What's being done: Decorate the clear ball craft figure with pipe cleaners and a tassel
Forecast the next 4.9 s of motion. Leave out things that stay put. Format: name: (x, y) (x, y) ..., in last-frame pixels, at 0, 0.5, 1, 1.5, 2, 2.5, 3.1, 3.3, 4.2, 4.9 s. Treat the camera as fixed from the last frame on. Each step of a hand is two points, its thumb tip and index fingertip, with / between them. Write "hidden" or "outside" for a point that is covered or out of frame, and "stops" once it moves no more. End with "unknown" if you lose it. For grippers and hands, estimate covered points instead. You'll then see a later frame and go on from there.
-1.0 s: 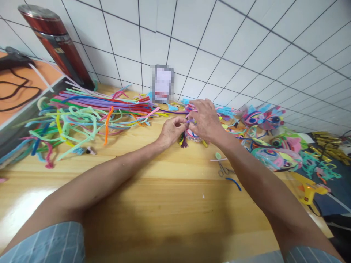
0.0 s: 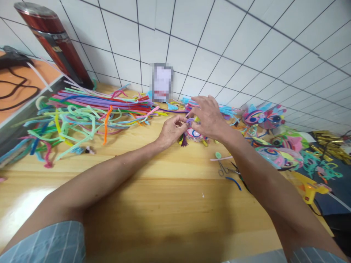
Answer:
left hand: (194, 122)/(188, 124) (190, 123)/(189, 125) (189, 124)/(188, 127) (191, 124)/(188, 125) (189, 124)/(188, 125) (189, 124)/(188, 127) (180, 118)/(180, 122) (178, 117)/(178, 122) (173, 143)/(169, 144) (173, 146)/(170, 150)
right hand: (188, 122)/(186, 116) (189, 123)/(185, 121) (189, 122)/(187, 122) (188, 122)/(187, 115) (186, 123)/(187, 120) (187, 122)/(187, 117) (226, 121)/(225, 126) (228, 131)/(227, 137) (254, 183)/(252, 182) (225, 161)/(228, 162)

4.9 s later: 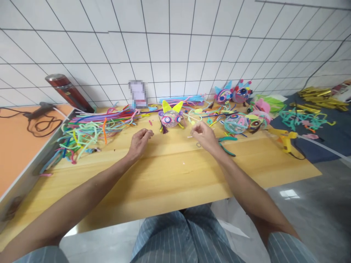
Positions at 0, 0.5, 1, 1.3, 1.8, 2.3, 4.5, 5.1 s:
clear ball figure with yellow ears: (171, 119) (171, 118) (171, 110) (171, 115) (171, 114) (170, 115) (170, 118) (170, 118)
left hand: (151, 131)/(151, 136) (168, 125)/(163, 117) (168, 119)/(163, 108) (168, 123)/(164, 114) (169, 120)/(168, 114) (167, 122)/(166, 115) (148, 127)/(145, 137) (155, 139)/(151, 143)
right hand: (190, 131)/(194, 132) (172, 124)/(177, 108) (172, 119)/(179, 90) (172, 121)/(177, 100) unknown

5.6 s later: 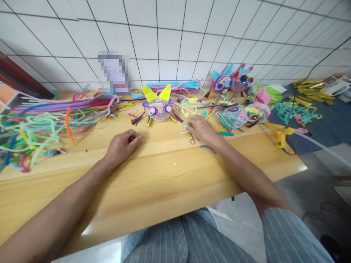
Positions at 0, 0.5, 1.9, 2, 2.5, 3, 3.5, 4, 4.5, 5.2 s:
green-handled pliers: (222, 134) (222, 134) (248, 144) (247, 142) (232, 140) (234, 145) (266, 156) (259, 147) stops
short blue pipe cleaner: (209, 148) (209, 148) (209, 148) (209, 148) (217, 146) (225, 144) (233, 142) (223, 137) (224, 136) (226, 135)
left hand: (142, 137)/(137, 141) (142, 137)/(137, 141) (140, 137)/(136, 140) (142, 138)/(138, 142) (235, 159)/(227, 159) (228, 138)/(216, 144) (234, 165)/(236, 151) (237, 166)/(233, 147) (241, 132)/(248, 145) (193, 155)/(190, 162)
right hand: (188, 126)/(188, 127) (199, 123)/(195, 122) (247, 150)/(245, 141) (245, 148)/(240, 140) (234, 146)/(228, 138) (238, 150)/(230, 144) (268, 161)/(263, 154) (258, 152)/(259, 147) (229, 158)/(237, 137) (232, 135)/(231, 137)

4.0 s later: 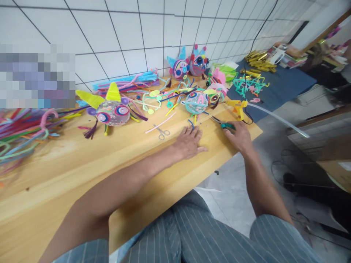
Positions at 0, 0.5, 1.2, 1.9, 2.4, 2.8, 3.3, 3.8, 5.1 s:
short dark red pipe cleaner: hidden hidden hidden (185, 127) (177, 110) hidden hidden hidden (174, 108)
left hand: (208, 149)/(203, 131) (200, 118)/(212, 127) (160, 153)/(163, 159) (162, 156)/(163, 162) (160, 157)/(163, 160) (140, 152)/(154, 143) (146, 150)/(157, 142) (149, 152)/(158, 143) (33, 144)/(42, 138)
right hand: (224, 130)/(225, 125) (197, 145)/(198, 124) (200, 120)/(200, 123) (191, 132)/(191, 134) (176, 117)/(176, 123) (143, 160)/(144, 163) (145, 161)/(145, 168) (146, 160)/(148, 167) (138, 154)/(136, 159)

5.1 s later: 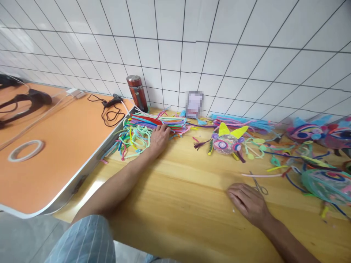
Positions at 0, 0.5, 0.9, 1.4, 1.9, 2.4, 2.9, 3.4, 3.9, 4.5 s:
pink pipe cleaner: hidden hidden hidden (244, 124) (230, 117) (227, 116) (224, 118) (225, 118) (223, 122) (223, 122)
left hand: (168, 133)/(170, 131) (168, 133)/(170, 131) (167, 132)/(167, 122) (168, 132)/(167, 123) (168, 132)/(168, 123) (168, 132)/(168, 124) (172, 125)/(171, 123) (213, 116)/(215, 118) (213, 122)/(217, 123) (211, 123)/(212, 125)
right hand: (232, 191)/(228, 194) (231, 190)/(226, 193) (229, 190)/(227, 194) (260, 135)/(255, 133) (239, 123)/(237, 119) (235, 122)/(234, 119) (234, 122)/(232, 119) (235, 121)/(231, 121) (230, 125)/(228, 124) (230, 125)/(229, 126)

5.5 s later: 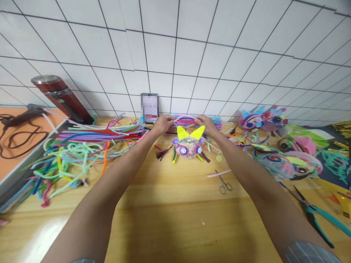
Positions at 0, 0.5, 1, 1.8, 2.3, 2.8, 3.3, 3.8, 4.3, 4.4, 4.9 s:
long red pipe cleaner: hidden hidden hidden hidden hidden hidden hidden (118, 136) (128, 139) (138, 146) (200, 211)
left hand: (176, 122)/(175, 124) (175, 121)/(175, 122) (174, 121)/(175, 123) (171, 120)/(175, 121) (124, 137)/(128, 128) (118, 132)/(119, 134) (119, 135)/(121, 136) (124, 146)/(125, 143) (123, 143)/(124, 142) (122, 143)/(123, 142) (107, 130)/(109, 117)
right hand: (195, 120)/(194, 123) (195, 120)/(194, 123) (195, 120)/(194, 123) (194, 122)/(195, 124) (205, 115)/(206, 115) (151, 138)/(150, 137) (141, 127)/(138, 126) (142, 132)/(139, 134) (160, 142)/(160, 144) (173, 156)/(174, 158) (249, 244)/(255, 239)

